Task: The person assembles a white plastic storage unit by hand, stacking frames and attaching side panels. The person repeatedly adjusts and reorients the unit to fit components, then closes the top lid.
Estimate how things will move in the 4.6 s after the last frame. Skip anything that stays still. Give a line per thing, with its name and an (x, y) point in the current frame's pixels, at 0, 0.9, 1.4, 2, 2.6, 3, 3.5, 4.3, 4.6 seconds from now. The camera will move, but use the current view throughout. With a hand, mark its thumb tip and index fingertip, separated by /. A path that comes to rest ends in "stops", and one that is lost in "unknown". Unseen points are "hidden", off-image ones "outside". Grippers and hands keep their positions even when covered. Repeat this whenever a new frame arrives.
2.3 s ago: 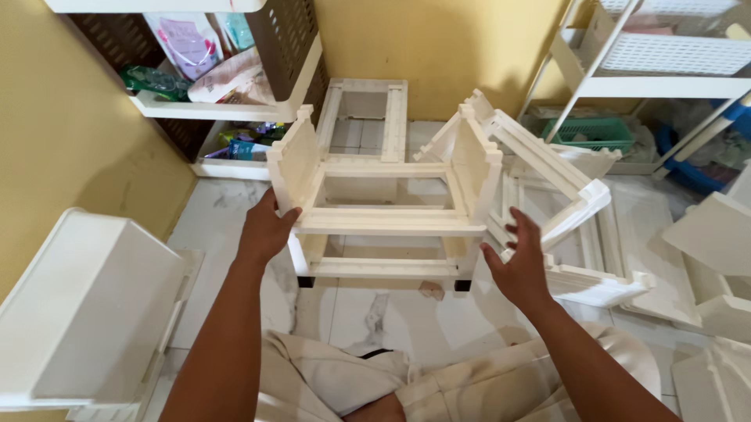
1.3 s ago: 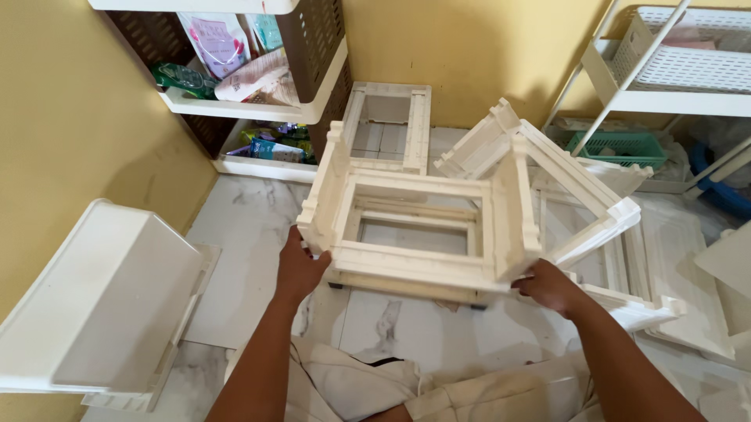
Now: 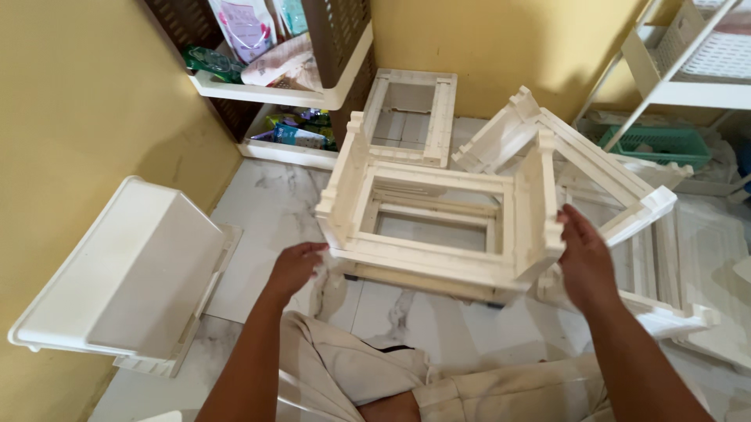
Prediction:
white plastic storage unit base with black feet: (434, 223) (440, 205) (449, 207) (454, 214) (461, 206) (469, 217) (471, 222) (497, 247) (497, 247)
white plastic frame tier with two side panels: (569, 178) (569, 178) (569, 178) (569, 178) (575, 157) outside (493, 45) (485, 47) (546, 13)
left hand: (322, 257)/(328, 245) (351, 191)/(341, 180) (360, 187)/(350, 169) (377, 155)/(344, 131) (390, 187)/(373, 134) (407, 187)/(387, 133) (407, 175)/(369, 134) (371, 112)/(385, 101) (328, 46)/(426, 66)
right hand: (563, 222)/(562, 210) (560, 199)/(564, 191) (569, 208)/(576, 201) (640, 245)/(673, 249) (619, 221)/(622, 226) (722, 156)/outside (595, 142)/(596, 135) (573, 154)/(567, 143) (586, 148)/(592, 126)

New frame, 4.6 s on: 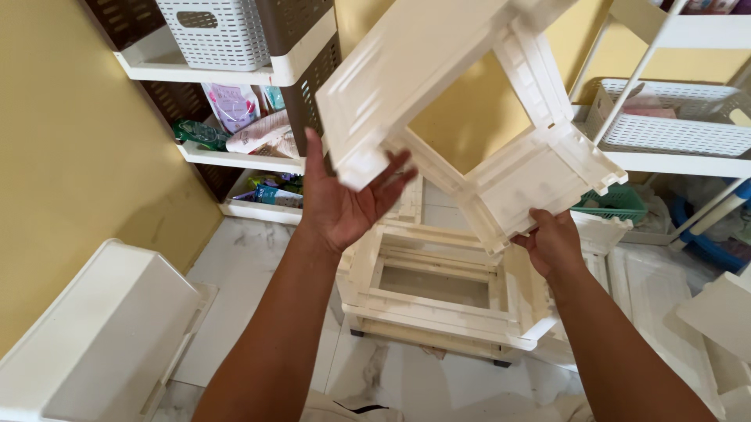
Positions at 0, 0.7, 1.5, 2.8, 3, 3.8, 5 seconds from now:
white plastic frame tier with two side panels: (469, 117) (461, 101) (489, 151) (456, 225) (457, 225) (457, 206) (505, 169)
left hand: (305, 133)/(386, 149) (522, 158)/(517, 150) (489, 303)/(488, 255) (325, 208)/(336, 192) (329, 205)/(336, 187) (328, 161)/(350, 157) (350, 106)/(365, 114)
right hand: (533, 210)/(537, 191) (572, 196)/(564, 185) (611, 196)/(584, 192) (598, 174)/(571, 166) (596, 175)/(572, 166) (593, 185)/(577, 174) (668, 131)/(621, 121)

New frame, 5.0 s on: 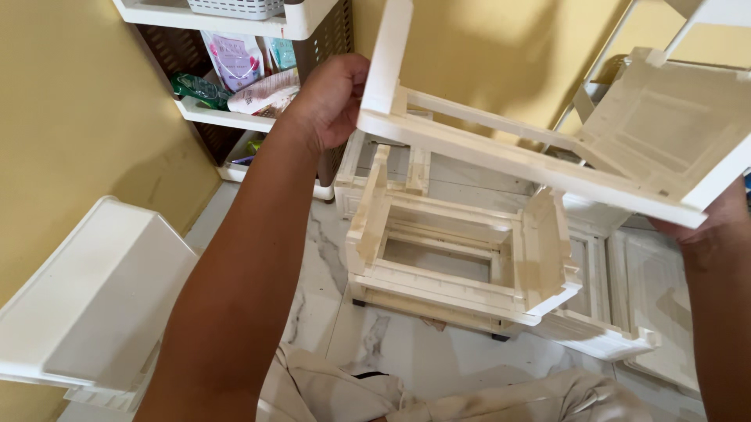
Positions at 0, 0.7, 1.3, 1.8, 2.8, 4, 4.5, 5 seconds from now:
white plastic frame tier with two side panels: (540, 141) (542, 99) (486, 184) (479, 199) stops
left hand: (372, 66)/(386, 76) (351, 78)/(371, 82) (351, 156)/(369, 163) (350, 182)/(367, 180) (344, 186)/(364, 183) (341, 213)/(358, 192) (364, 247)/(355, 194) (371, 228)/(360, 196)
right hand: (708, 112)/(656, 99) (712, 103)/(653, 97) (633, 213)/(606, 183) (620, 236)/(595, 216) (608, 243)/(588, 227) (577, 259)/(594, 235) (573, 263)/(589, 241) (582, 263)/(629, 237)

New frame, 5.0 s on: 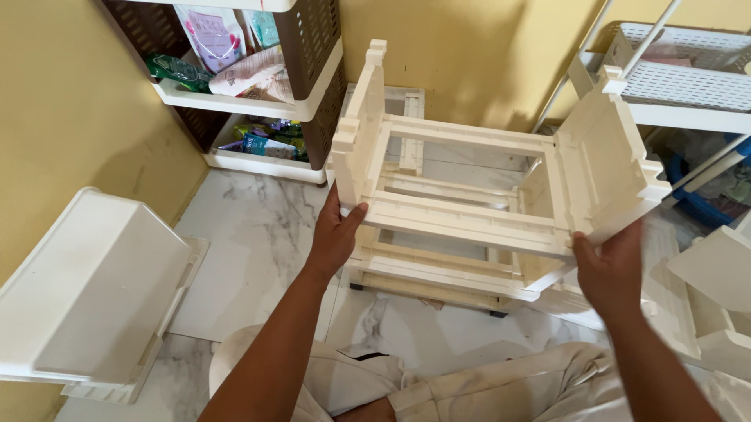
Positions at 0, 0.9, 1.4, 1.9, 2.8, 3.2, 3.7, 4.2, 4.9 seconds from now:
left hand: (366, 203)/(354, 171) (357, 232)/(352, 189) (357, 231)/(351, 186) (355, 231)/(354, 181) (368, 224)/(364, 193) (363, 223)/(361, 192) (362, 221)/(353, 186) (359, 222)/(354, 187) (354, 223)/(352, 190)
right hand: (584, 229)/(632, 200) (378, 230)/(370, 188) (374, 229)/(367, 188) stops

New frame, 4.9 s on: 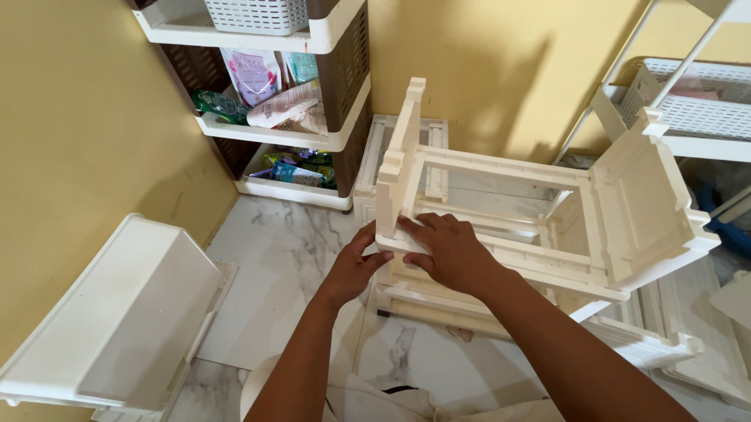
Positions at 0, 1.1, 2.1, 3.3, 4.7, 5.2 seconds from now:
white plastic storage unit base with black feet: (479, 300) (466, 291) (463, 284) (462, 282) (455, 293) (457, 292)
white plastic frame tier with two side panels: (510, 211) (498, 204) (463, 194) (456, 201) (430, 173) (434, 177)
left hand: (389, 252)/(386, 221) (582, 313)/(590, 243) (559, 268)/(554, 216) (558, 267)/(553, 217) (523, 191)/(524, 185) (530, 200)/(535, 188)
right hand: (406, 262)/(401, 221) (593, 296)/(616, 271) (566, 258)/(568, 232) (566, 257)/(564, 235) (545, 201)/(551, 197) (549, 212)/(556, 205)

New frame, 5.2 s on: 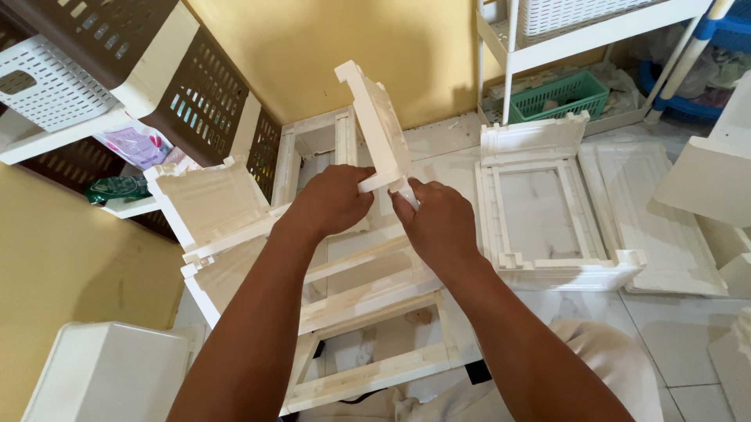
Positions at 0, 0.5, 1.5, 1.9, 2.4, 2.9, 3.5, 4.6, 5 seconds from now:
white plastic storage unit base with black feet: (358, 299) (357, 302) (372, 281) (373, 289) (373, 289) (373, 289) (373, 289) (373, 289) (383, 287)
white plastic frame tier with two side panels: (284, 197) (279, 204) (345, 194) (316, 207) (340, 208) (336, 214) (340, 213) (347, 207) (359, 200)
left hand: (367, 194)/(380, 174) (378, 206)/(378, 185) (445, 234)/(422, 180) (227, 307)/(138, 321) (271, 266)/(246, 238) (269, 273)/(264, 243) (259, 274)/(265, 244) (293, 295)/(239, 261) (376, 283)/(365, 220)
right hand: (395, 198)/(410, 184) (399, 206)/(412, 186) (442, 222)/(460, 203) (379, 287)/(373, 249) (354, 281)/(345, 227) (288, 292)/(292, 236) (288, 296)/(297, 241) (317, 294)/(306, 228) (393, 287)/(397, 211)

